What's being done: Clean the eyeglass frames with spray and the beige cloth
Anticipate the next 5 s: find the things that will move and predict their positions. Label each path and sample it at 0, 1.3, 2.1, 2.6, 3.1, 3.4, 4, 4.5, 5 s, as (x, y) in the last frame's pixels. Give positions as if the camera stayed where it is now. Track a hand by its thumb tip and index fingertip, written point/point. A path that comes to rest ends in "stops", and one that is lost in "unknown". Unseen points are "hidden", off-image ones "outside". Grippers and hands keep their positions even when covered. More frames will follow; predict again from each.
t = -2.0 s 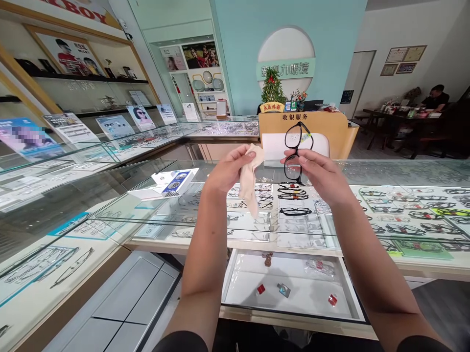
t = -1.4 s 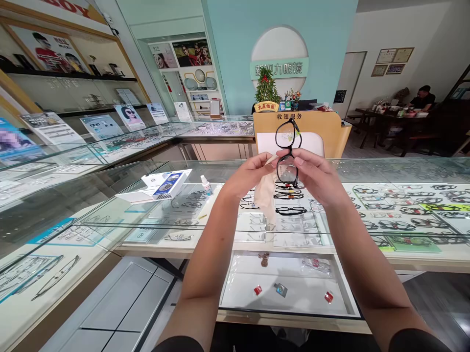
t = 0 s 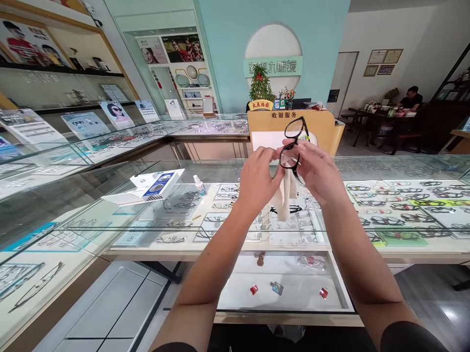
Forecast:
black eyeglasses with green tag: (295, 143) (279, 153) (272, 159) (270, 162) (270, 162) (269, 163) stops
beige cleaning cloth: (284, 191) (262, 179) (252, 159) (257, 170) (262, 173) stops
left hand: (281, 166)/(281, 162) (255, 146)/(248, 155) (247, 138)/(239, 149) (255, 136)/(255, 148) (269, 148)/(255, 145) (269, 151)/(257, 145) (269, 151)/(263, 162) (268, 151)/(261, 156) (269, 155)/(262, 153)
right hand: (297, 144)/(285, 143) (280, 158)/(268, 161) (271, 166)/(263, 170) (268, 167)/(265, 173) (267, 168)/(267, 178) (267, 170)/(270, 181) (267, 173)/(270, 183) (269, 168)/(262, 176) (272, 168)/(263, 173)

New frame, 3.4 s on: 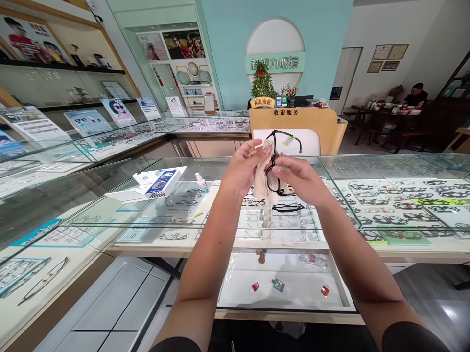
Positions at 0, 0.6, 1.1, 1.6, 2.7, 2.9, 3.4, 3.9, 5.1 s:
left hand: (273, 148)/(260, 143) (273, 148)/(267, 159) (273, 149)/(264, 154) (273, 152)/(266, 151) (277, 148)/(271, 157) (276, 147)/(270, 157) (277, 148)/(270, 159) (263, 149)/(261, 155) (268, 150)/(264, 155)
right hand: (271, 168)/(273, 179) (272, 171)/(274, 180) (274, 165)/(266, 174) (276, 166)/(267, 170) (274, 163)/(270, 173) (274, 162)/(270, 174) (277, 163)/(283, 179) (282, 183)/(266, 176) (279, 164)/(277, 170)

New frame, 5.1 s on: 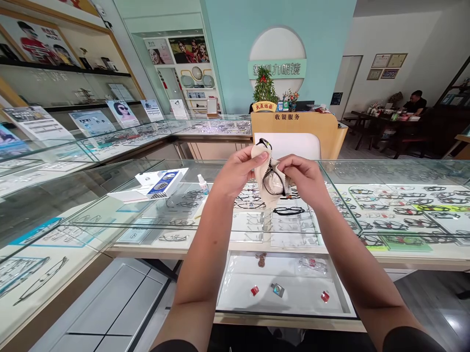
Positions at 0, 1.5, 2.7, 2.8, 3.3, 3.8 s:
black eyeglasses with green tag: (270, 167) (278, 164) (276, 167) (276, 167) (279, 166) (282, 162)
left hand: (272, 154)/(268, 158) (283, 152)/(278, 156) (278, 147)/(274, 159) (271, 143)/(271, 160) (283, 153)/(278, 157) (267, 143)/(275, 155)
right hand: (282, 168)/(280, 173) (275, 170)/(278, 175) (273, 172)/(275, 176) (272, 172)/(275, 175) (276, 170)/(279, 173) (284, 161)/(284, 162)

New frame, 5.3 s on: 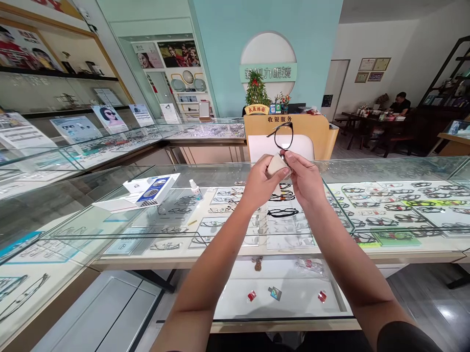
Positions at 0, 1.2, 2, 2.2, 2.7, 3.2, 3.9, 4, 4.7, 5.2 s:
black eyeglasses with green tag: (283, 152) (282, 153) (287, 150) (287, 151) (287, 150) (292, 150) (299, 145) (299, 145) (296, 149) (278, 162)
beige cleaning cloth: (277, 165) (273, 165) (279, 172) (278, 172) (276, 172) (276, 180) (286, 182) stops
left hand: (292, 169)/(284, 168) (286, 164)/(282, 164) (294, 174)/(287, 164) (292, 167)/(285, 163) (277, 153)/(279, 164) (278, 158)/(279, 162) (284, 168)/(282, 166) (284, 169)/(284, 166) (290, 178)/(299, 175) (271, 162)/(265, 146)
right hand: (285, 152)/(284, 153) (284, 154)/(282, 156) (290, 149)/(287, 153) (290, 150)/(287, 153) (289, 150)/(286, 154) (295, 147)/(291, 153) (302, 144)/(298, 150) (303, 144)/(298, 150) (300, 145)/(295, 152) (283, 158)/(280, 166)

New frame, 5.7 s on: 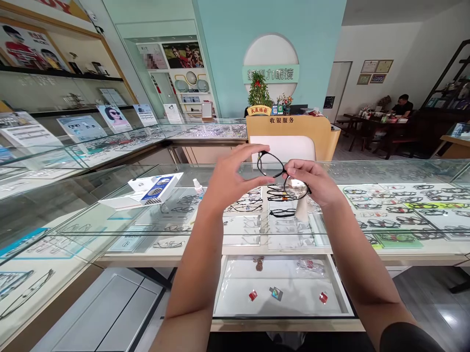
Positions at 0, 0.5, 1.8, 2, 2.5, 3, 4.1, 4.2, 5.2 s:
black eyeglasses with green tag: (284, 172) (279, 155) (277, 147) (277, 145) (274, 144) (274, 144) (268, 140) stops
beige cleaning cloth: (301, 200) (340, 166) (312, 181) (312, 182) (313, 187) (313, 189) (311, 188) (311, 188) (307, 190)
left hand: (278, 181)/(272, 150) (269, 166)/(253, 137) (265, 158)/(252, 144) (265, 157)/(250, 142) (264, 156)/(247, 141) (264, 156)/(247, 139) (255, 153)/(242, 132) (256, 153)/(241, 132) (260, 154)/(237, 130)
right hand: (287, 165)/(286, 175) (363, 132)/(350, 142) (291, 158)/(299, 146) (291, 157)/(300, 145) (292, 156)/(300, 147) (290, 156)/(297, 148) (294, 153)/(296, 140) (292, 155)/(295, 140) (297, 150)/(296, 136)

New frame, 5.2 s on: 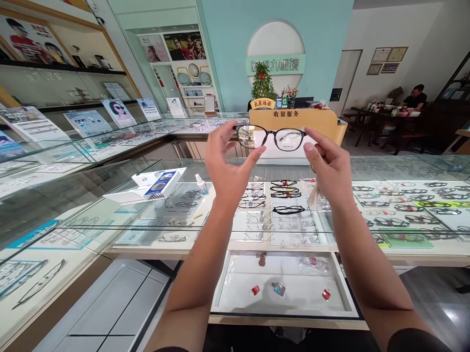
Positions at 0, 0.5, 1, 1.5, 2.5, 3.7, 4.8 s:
black eyeglasses with green tag: (271, 136) (274, 138) (272, 138) (274, 141) (274, 141) (285, 171) (285, 154)
beige cleaning cloth: (314, 188) (316, 188) (317, 186) (316, 183) (315, 185) (323, 199) (304, 168)
left hand: (264, 149)/(238, 122) (268, 151)/(244, 126) (267, 156)/(243, 128) (268, 158)/(244, 126) (268, 159)/(245, 125) (279, 180)/(276, 143) (289, 160)/(284, 167)
right hand: (304, 145)/(303, 129) (310, 141)/(307, 129) (313, 139)/(308, 129) (315, 139)/(297, 133) (313, 140)/(302, 142) (287, 172)/(289, 176) (283, 162)/(287, 155)

